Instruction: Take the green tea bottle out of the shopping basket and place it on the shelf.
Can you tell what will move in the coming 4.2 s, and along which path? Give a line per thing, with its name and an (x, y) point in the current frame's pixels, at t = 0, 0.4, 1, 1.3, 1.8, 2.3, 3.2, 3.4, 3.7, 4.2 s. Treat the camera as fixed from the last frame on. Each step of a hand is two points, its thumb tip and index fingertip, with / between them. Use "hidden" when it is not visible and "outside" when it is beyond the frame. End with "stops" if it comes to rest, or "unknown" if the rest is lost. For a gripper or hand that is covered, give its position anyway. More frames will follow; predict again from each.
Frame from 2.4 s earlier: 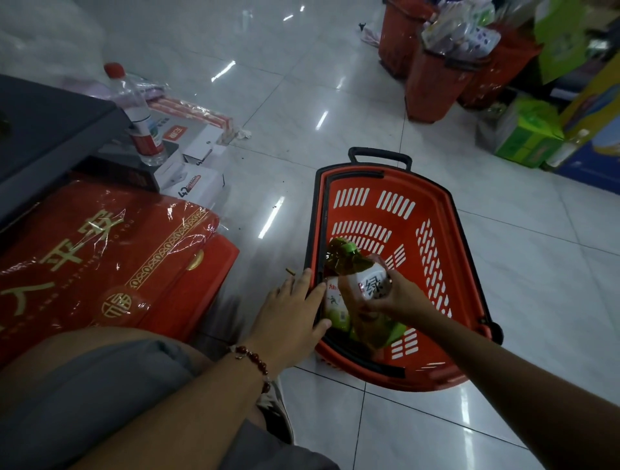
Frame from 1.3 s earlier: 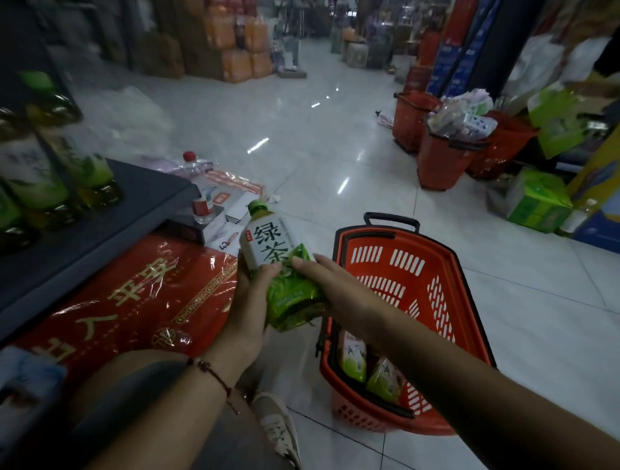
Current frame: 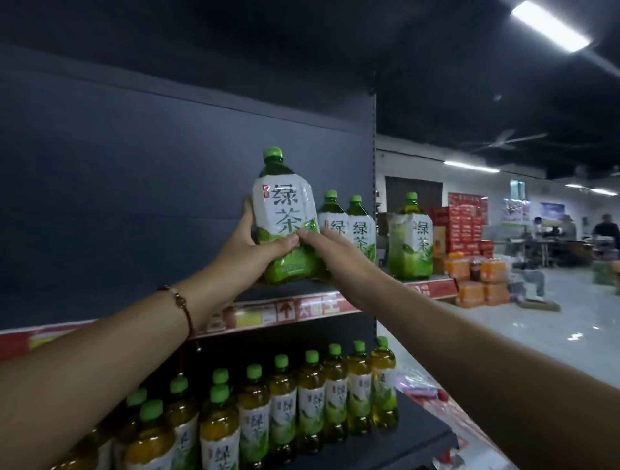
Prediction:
large green tea bottle: (286, 221) (287, 240) (290, 236) stops
left hand: (300, 238)/(276, 194) (300, 255)/(263, 208) (299, 268)/(280, 239) (359, 315)/(347, 279) outside outside outside outside outside outside
right hand: (298, 232)/(296, 235) (298, 253)/(293, 252) (309, 268)/(311, 248) (367, 327)/(363, 289) outside outside outside outside outside outside

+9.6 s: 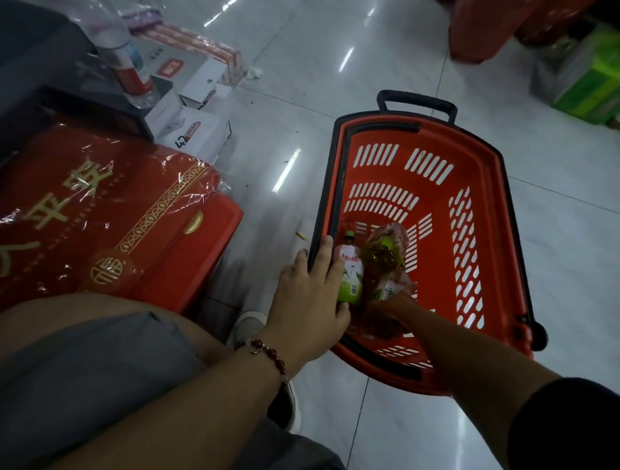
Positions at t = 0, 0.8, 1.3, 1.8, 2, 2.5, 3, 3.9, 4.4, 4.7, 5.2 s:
large green tea bottle: (384, 252) (377, 260) (122, 174) hidden hidden hidden hidden hidden hidden hidden hidden
left hand: (351, 297)/(342, 247) (337, 239)/(327, 221) (90, 175)/(29, 20) unknown
right hand: (367, 296)/(403, 290) (405, 237)/(377, 262) (184, 262)/(133, 104) unknown

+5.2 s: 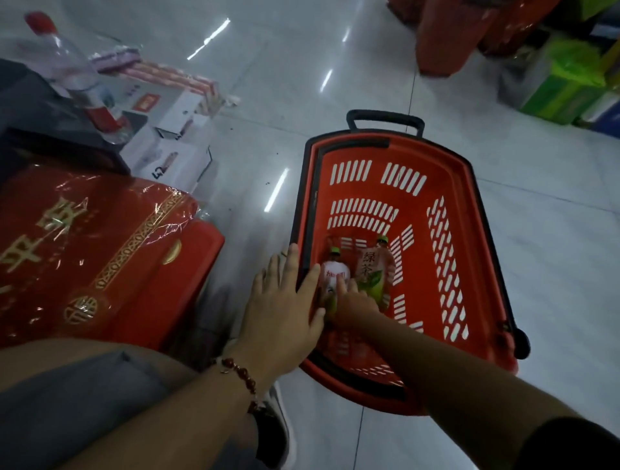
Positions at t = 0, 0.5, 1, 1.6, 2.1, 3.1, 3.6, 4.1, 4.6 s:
large green tea bottle: (334, 281) (334, 278) (337, 285) (362, 287) (199, 248) hidden hidden hidden hidden
left hand: (327, 298)/(318, 249) (324, 304)/(315, 255) (323, 301)/(315, 252) (322, 282)/(304, 247) (209, 293)/(183, 209) unknown
right hand: (322, 312)/(342, 272) (314, 315)/(341, 272) (323, 289)/(345, 273) (382, 295)/(364, 286) (239, 335)/(241, 215) unknown

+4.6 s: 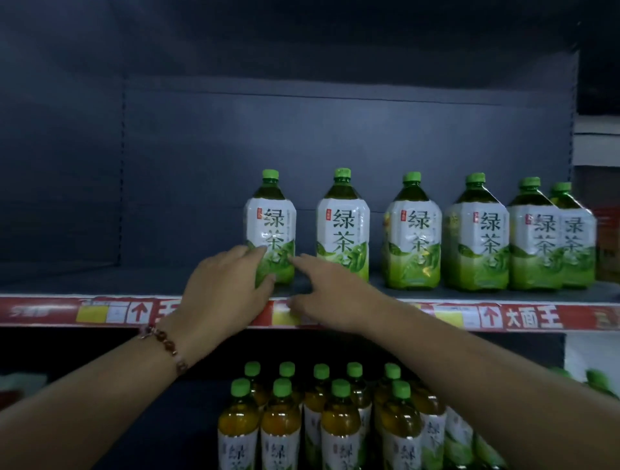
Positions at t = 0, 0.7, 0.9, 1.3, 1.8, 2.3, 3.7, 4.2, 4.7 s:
large green tea bottle: hidden hidden hidden hidden hidden hidden hidden outside (386, 322)
left hand: (274, 272)/(264, 248) outside outside unknown
right hand: (285, 298)/(283, 254) outside unknown

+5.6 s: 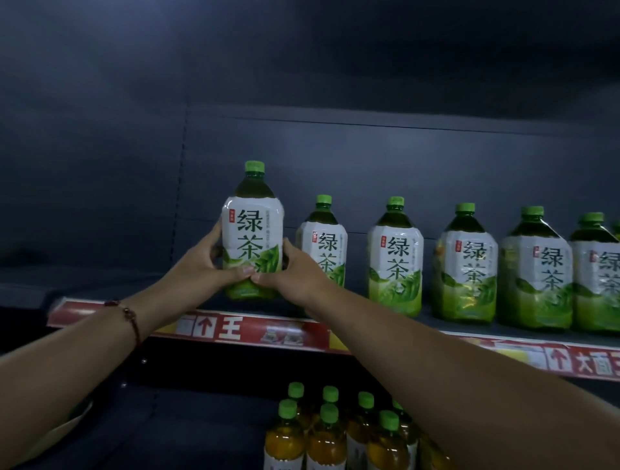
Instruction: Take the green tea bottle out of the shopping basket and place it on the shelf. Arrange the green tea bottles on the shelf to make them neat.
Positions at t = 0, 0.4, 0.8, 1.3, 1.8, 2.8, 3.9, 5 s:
large green tea bottle: (252, 233) (253, 248) (253, 247) (255, 248) (255, 248) hidden hidden hidden
small green tea bottle: (285, 441) (285, 441) (285, 441) (285, 441) (285, 441) hidden (279, 463) (285, 458)
small green tea bottle: (387, 446) (387, 446) (387, 446) (387, 446) (387, 446) (387, 446) outside outside
left hand: (258, 267)/(246, 211) (256, 280)/(243, 228) (250, 288)/(244, 255) (298, 432)/(289, 367) outside outside outside/(261, 466) outside/(275, 466)
right hand: (249, 279)/(265, 247) (251, 285)/(266, 263) (259, 305)/(267, 276) (329, 443)/(318, 365) outside outside outside outside

